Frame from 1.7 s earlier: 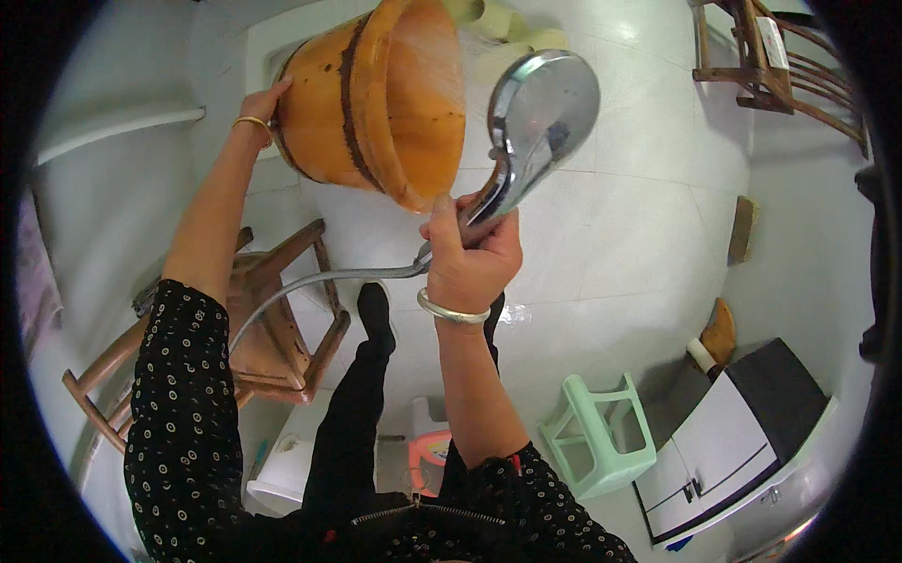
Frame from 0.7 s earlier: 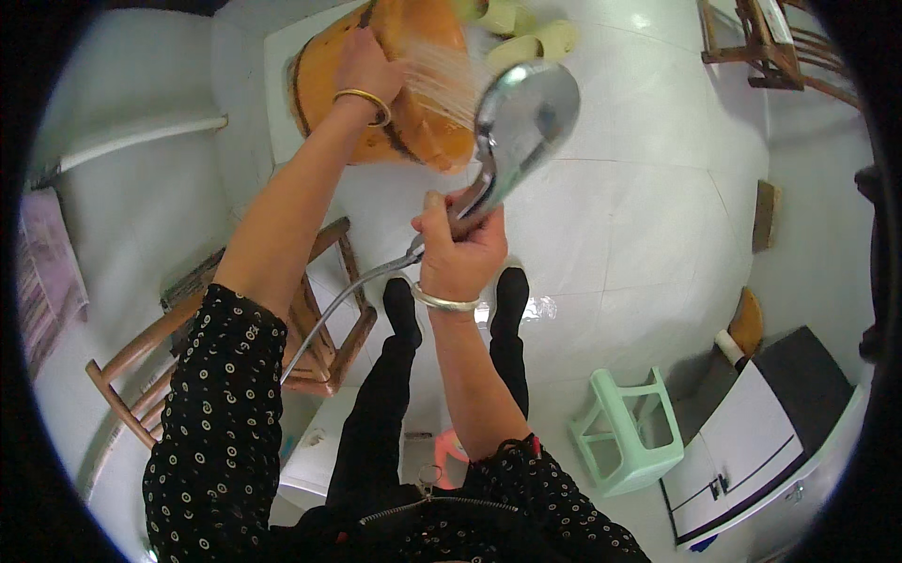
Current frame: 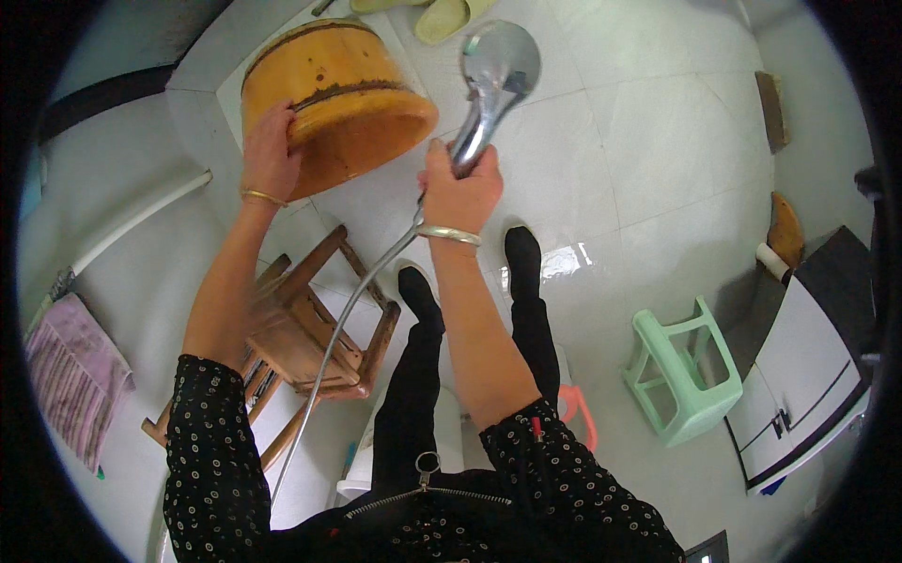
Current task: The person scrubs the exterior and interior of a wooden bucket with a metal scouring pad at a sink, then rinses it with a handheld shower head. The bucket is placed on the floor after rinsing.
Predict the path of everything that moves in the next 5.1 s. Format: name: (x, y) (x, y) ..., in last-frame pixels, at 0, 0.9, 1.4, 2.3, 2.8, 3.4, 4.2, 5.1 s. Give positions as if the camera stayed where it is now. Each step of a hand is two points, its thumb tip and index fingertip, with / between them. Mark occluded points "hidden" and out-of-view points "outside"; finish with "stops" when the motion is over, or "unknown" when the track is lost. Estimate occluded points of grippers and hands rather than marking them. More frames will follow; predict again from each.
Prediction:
wooden bucket with dark hoops: (333, 106) (295, 110) (360, 102) (338, 110) (332, 115) (317, 124) (327, 125) (347, 130)
chrome handheld shower head with hose: (493, 84) (401, 85) (303, 114) (463, 104) (499, 98) (315, 132) (491, 166) (501, 204)
left hand: (288, 147)/(290, 109) (295, 112)/(296, 113) (252, 147)/(257, 139) (369, 118)/(364, 126) (239, 150)/(249, 142) (222, 171)/(233, 161) (303, 165)/(291, 159) (306, 88)/(274, 62)
right hand: (428, 140)/(447, 159) (375, 169)/(392, 173) (316, 209)/(352, 202) (422, 172)/(440, 185) (444, 170)/(464, 184) (332, 221)/(361, 210) (428, 214)/(436, 222) (451, 217)/(451, 224)

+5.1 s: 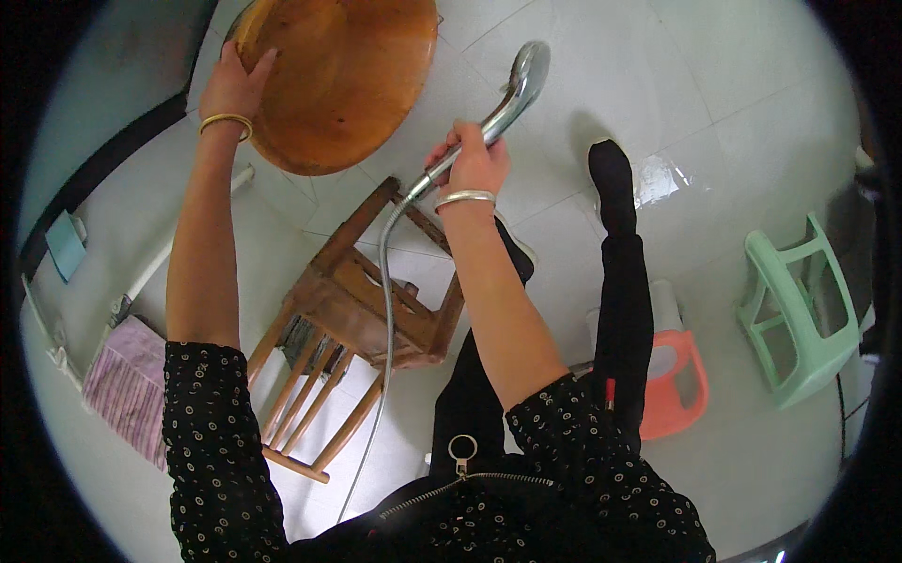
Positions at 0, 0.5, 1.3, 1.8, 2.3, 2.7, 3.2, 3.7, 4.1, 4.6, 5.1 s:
wooden bucket with dark hoops: (333, 73) (321, 65) (325, 69) (332, 65) (338, 57) (325, 32) (317, 24) (346, 27) (335, 52) (323, 60) (318, 67)
chrome handheld shower head with hose: (517, 91) (374, 3) (453, 20) (530, 101) (558, 89) (583, 98) (600, 106) (656, 112) (658, 90) (619, 42) (611, 69)
left hand: (270, 51)/(236, 44) (245, 34)/(249, 30) (244, 36)/(246, 30) (265, 55)/(235, 35) (282, 56)/(269, 13) (285, 116)/(287, 110) (231, 70)/(252, 64) (241, 90)/(267, 57) (251, 109)/(268, 83) (261, 133)/(262, 117) (256, 151)/(257, 129)
right hand: (457, 120)/(463, 131) (337, 84)/(367, 88) (378, 62)/(388, 74) (472, 131)/(479, 140) (504, 134)/(512, 141) (531, 144)/(536, 150) (543, 145)/(548, 151) (597, 141)/(601, 147) (596, 128)/(602, 134) (562, 71)/(566, 81) (559, 86)/(562, 96)

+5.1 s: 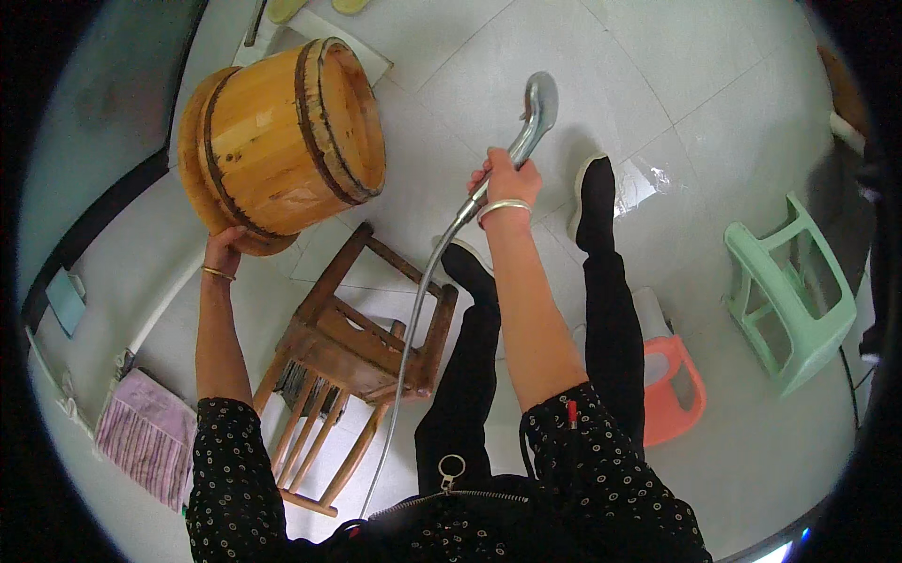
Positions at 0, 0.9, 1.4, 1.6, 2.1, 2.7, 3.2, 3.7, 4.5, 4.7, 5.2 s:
wooden bucket with dark hoops: (282, 144) (280, 141) (281, 137) (279, 131) (317, 115) (308, 125) (283, 129) (267, 125) (269, 119) (254, 122) (262, 115)
chrome handheld shower head with hose: (536, 115) (486, 75) (559, 140) (570, 136) (581, 128) (590, 76) (592, 64) (547, 77) (326, 45) (310, 21) outside
left hand: (239, 228)/(237, 207) (228, 222)/(233, 208) (221, 203)/(226, 195) (220, 180)/(224, 175) (282, 136)/(279, 131) (396, 129)/(374, 114) (336, 172)/(327, 156) (219, 187)/(223, 182) (206, 179)/(213, 174) (188, 181)/(197, 175) (216, 191)/(223, 177)
right hand: (485, 144)/(491, 151) (448, 132)/(453, 138) (511, 173)/(517, 179) (522, 174)/(527, 181) (530, 170)/(535, 175) (530, 145)/(544, 147) (535, 137)/(545, 139) (486, 137)/(500, 139) (314, 121)/(332, 107) (297, 107)/(317, 96) (247, 73)/(272, 58)

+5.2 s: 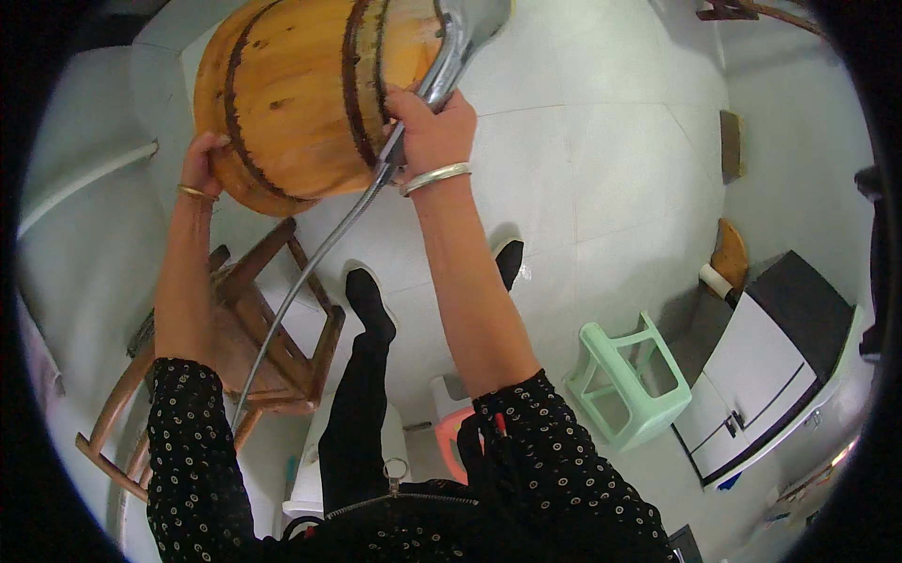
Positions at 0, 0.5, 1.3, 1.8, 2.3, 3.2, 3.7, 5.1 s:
wooden bucket with dark hoops: (313, 99) (332, 93) (344, 85) (332, 95) (346, 93) (357, 104) (351, 111) (351, 111)
chrome handheld shower head with hose: (462, 35) (484, 42) (574, 185) (582, 178) (597, 190) (639, 170) (662, 159) hidden
left hand: (219, 134)/(228, 123) (234, 127)/(248, 113) (261, 118)/(271, 114) (265, 130)/(272, 121) (299, 131)/(293, 119) (303, 137)/(293, 129) (302, 219)/(286, 198) (202, 391)/(212, 386)
right hand: (392, 91)/(408, 93) (418, 98)/(429, 96) (524, 194)/(527, 196) (535, 190)/(542, 188) (542, 204)/(550, 200) (562, 192)/(577, 186) (582, 176)/(600, 173) unknown

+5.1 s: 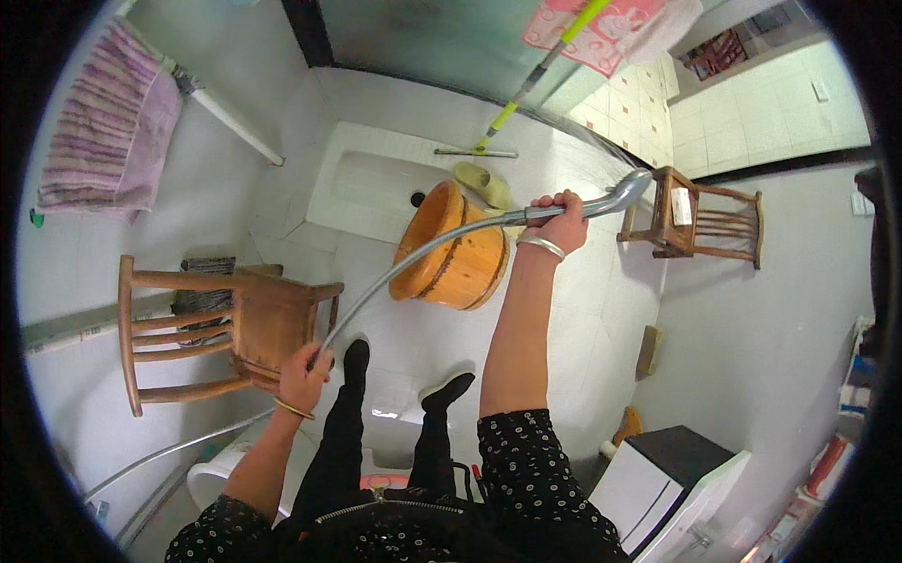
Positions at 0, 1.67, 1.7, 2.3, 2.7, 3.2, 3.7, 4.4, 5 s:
chrome handheld shower head with hose: (619, 196) (491, 61) (491, 67) (620, 23) (489, 82) hidden outside outside outside
left hand: (328, 353)/(329, 354) (286, 342)/(284, 333) (287, 346)/(285, 336) (299, 336)/(298, 325) (288, 366)/(286, 355) (215, 305)/(225, 286) (276, 373)/(277, 359) (257, 338)/(257, 321) (269, 346)/(270, 329)
right hand: (568, 193)/(569, 200) (435, 102)/(454, 102) (437, 109)/(455, 109) (500, 59)/(523, 70) (429, 127)/(447, 136) unknown

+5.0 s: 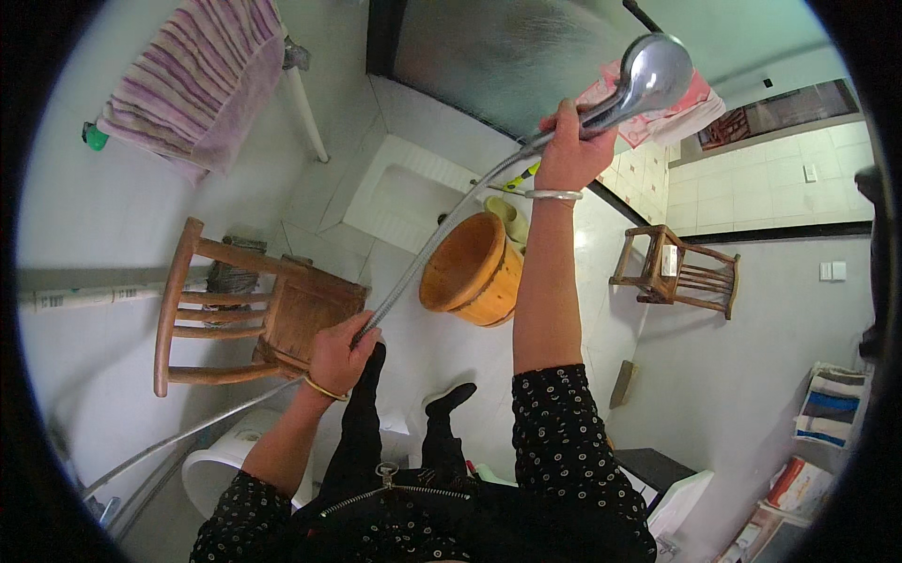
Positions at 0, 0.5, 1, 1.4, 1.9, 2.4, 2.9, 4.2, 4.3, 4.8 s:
chrome handheld shower head with hose: (641, 84) (576, 131) (496, 161) (487, 132) (531, 138) (536, 146) (461, 125) (328, 175) (343, 172) (380, 198)
left hand: (375, 335)/(371, 320) (386, 357)/(382, 342) (394, 363)/(390, 350) (416, 361)/(415, 346) (415, 371)/(413, 356) (399, 400)/(396, 385) (392, 404)/(390, 393) (289, 385)/(280, 384) (268, 377)/(259, 382) (219, 368)/(214, 372)
right hand: (559, 105)/(572, 116) (532, 164)/(543, 174) (485, 210)/(503, 207) (487, 188)/(505, 183) (505, 190)/(521, 194) (489, 179)/(494, 184) (434, 182)/(444, 185) (331, 224)/(341, 221) (345, 223)/(352, 220) (374, 248)/(382, 243)

